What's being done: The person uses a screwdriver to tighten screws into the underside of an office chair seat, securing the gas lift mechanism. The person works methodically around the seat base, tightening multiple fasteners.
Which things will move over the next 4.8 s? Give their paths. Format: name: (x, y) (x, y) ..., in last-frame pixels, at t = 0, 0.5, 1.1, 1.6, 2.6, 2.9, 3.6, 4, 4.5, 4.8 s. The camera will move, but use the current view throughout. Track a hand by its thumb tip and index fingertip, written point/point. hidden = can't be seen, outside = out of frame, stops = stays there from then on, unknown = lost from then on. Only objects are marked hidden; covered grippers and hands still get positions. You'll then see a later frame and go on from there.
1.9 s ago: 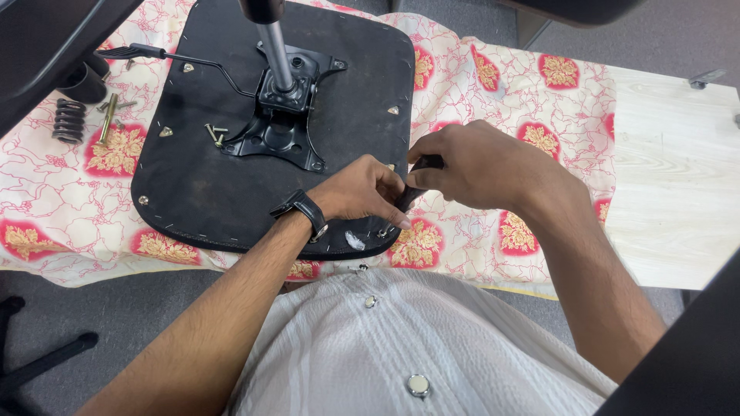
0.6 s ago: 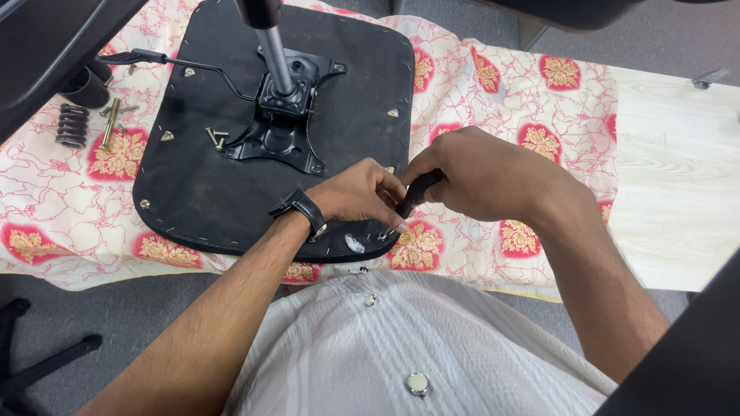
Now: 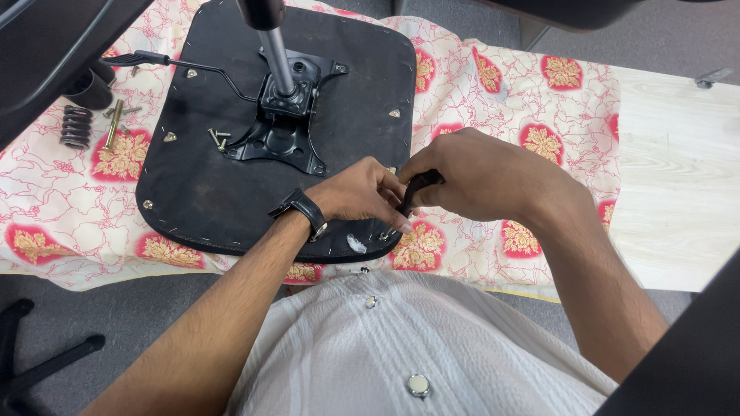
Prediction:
right hand: (409, 195)/(403, 184) (418, 199)/(402, 183) (413, 185)/(416, 180) (412, 181)/(431, 183) (416, 186)/(423, 180) (413, 179)/(416, 171) (409, 191)/(401, 178) (412, 186)/(409, 179) (409, 187)/(407, 176) (408, 177)/(406, 160)

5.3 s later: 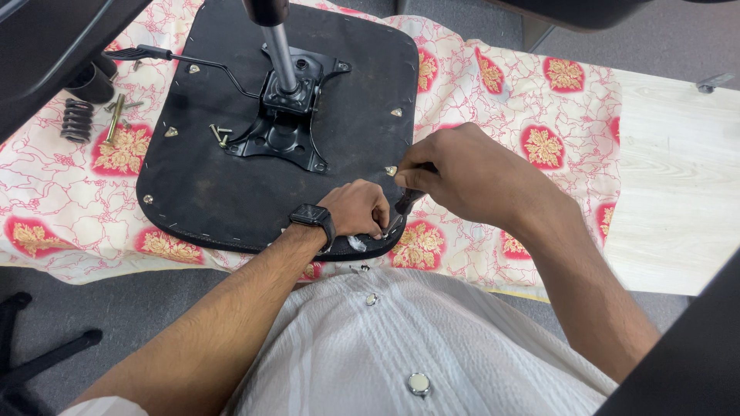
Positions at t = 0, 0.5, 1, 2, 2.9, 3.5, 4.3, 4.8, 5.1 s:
left hand: (377, 237)/(382, 227) (384, 239)/(377, 237) (390, 243)/(371, 238) (384, 236)/(376, 239) (380, 236)/(377, 237) (384, 239)/(378, 237) (391, 238)/(386, 233) (394, 241)/(375, 233) (388, 238)/(384, 234)
right hand: (408, 181)/(402, 172) (410, 202)/(416, 187) (405, 204)/(411, 199) (420, 187)/(405, 184) (406, 191)/(412, 182) (399, 203)/(406, 181) (425, 204)/(422, 196) (430, 196)/(427, 184) (429, 196)/(428, 184)

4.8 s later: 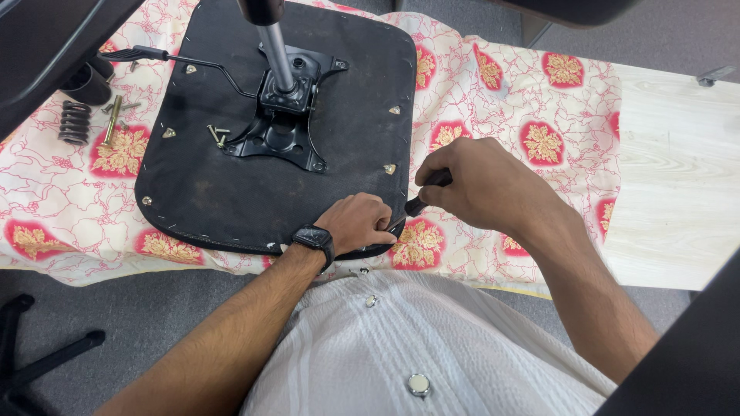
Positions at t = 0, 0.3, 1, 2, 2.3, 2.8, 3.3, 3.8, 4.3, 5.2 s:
black-handled screwdriver: (416, 205) (417, 204) (431, 170) (414, 179) (414, 179) (410, 178) stops
left hand: (393, 240)/(374, 232) (387, 237)/(383, 233) (380, 236)/(386, 229) (383, 243)/(384, 231) (379, 244)/(386, 233) (384, 244)/(387, 229) (386, 239)/(374, 223) (385, 235)/(359, 230) (388, 235)/(368, 231) (379, 235)/(381, 230)
right hand: (428, 195)/(425, 183) (427, 195)/(426, 183) (444, 158)/(447, 152) (422, 164)/(427, 156) (422, 164)/(428, 156) (415, 164)/(423, 158) (412, 161)/(420, 154) (410, 159)/(418, 151) (412, 162)/(419, 155) (411, 163)/(418, 158)

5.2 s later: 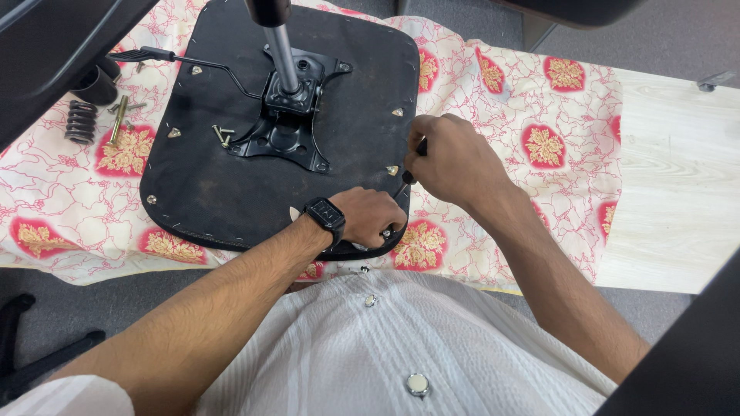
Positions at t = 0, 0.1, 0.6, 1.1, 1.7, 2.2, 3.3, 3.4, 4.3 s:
left hand: (381, 235)/(383, 230) (382, 229)/(376, 230) (385, 234)/(372, 231) (387, 232)/(386, 225) (381, 233)/(388, 219) (398, 233)/(379, 229) (386, 240)/(387, 224) (387, 236)/(384, 225) (399, 233)/(397, 230)

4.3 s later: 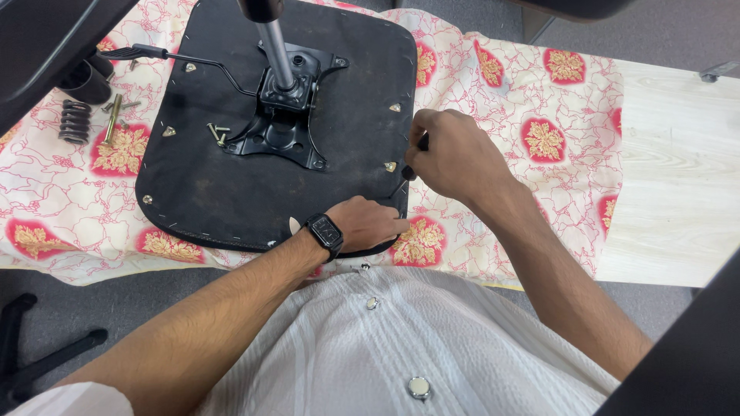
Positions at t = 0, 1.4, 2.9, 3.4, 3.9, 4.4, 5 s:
left hand: (397, 230)/(395, 227) (396, 244)/(392, 230) (395, 234)/(395, 233) (388, 235)/(371, 227) (396, 233)/(376, 222) (383, 222)/(381, 223) (392, 213)/(374, 205)
right hand: (414, 158)/(422, 151) (414, 158)/(421, 151) (400, 150)/(408, 137) (406, 145)/(410, 134) (402, 145)/(407, 131) stops

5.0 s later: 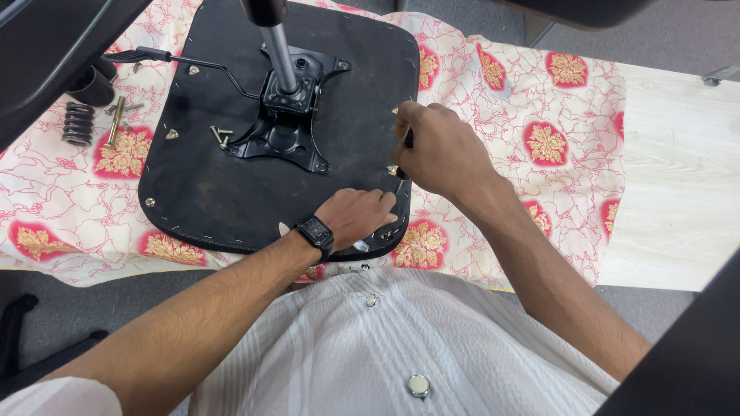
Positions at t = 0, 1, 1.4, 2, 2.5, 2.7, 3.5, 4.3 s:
black-handled screwdriver: (404, 171) (351, 143) (353, 141) (359, 144) (386, 133) (395, 132) (418, 139) (402, 142)
small metal screw: hidden (310, 162) (288, 149) (224, 134) (229, 136) stops
left hand: (395, 217)/(377, 209) (301, 166)/(310, 164) (283, 150)/(281, 147) (230, 137)/(229, 137) (260, 141)/(258, 138) (310, 152)/(310, 149) (392, 174)/(393, 167) (397, 166)/(387, 167)
right hand: (403, 152)/(407, 136) (362, 134)/(373, 119) (360, 134)/(371, 119) (365, 136)/(372, 122) (391, 121)/(405, 106) (402, 120)/(421, 105) (418, 127)/(434, 109) (398, 115)/(420, 115)

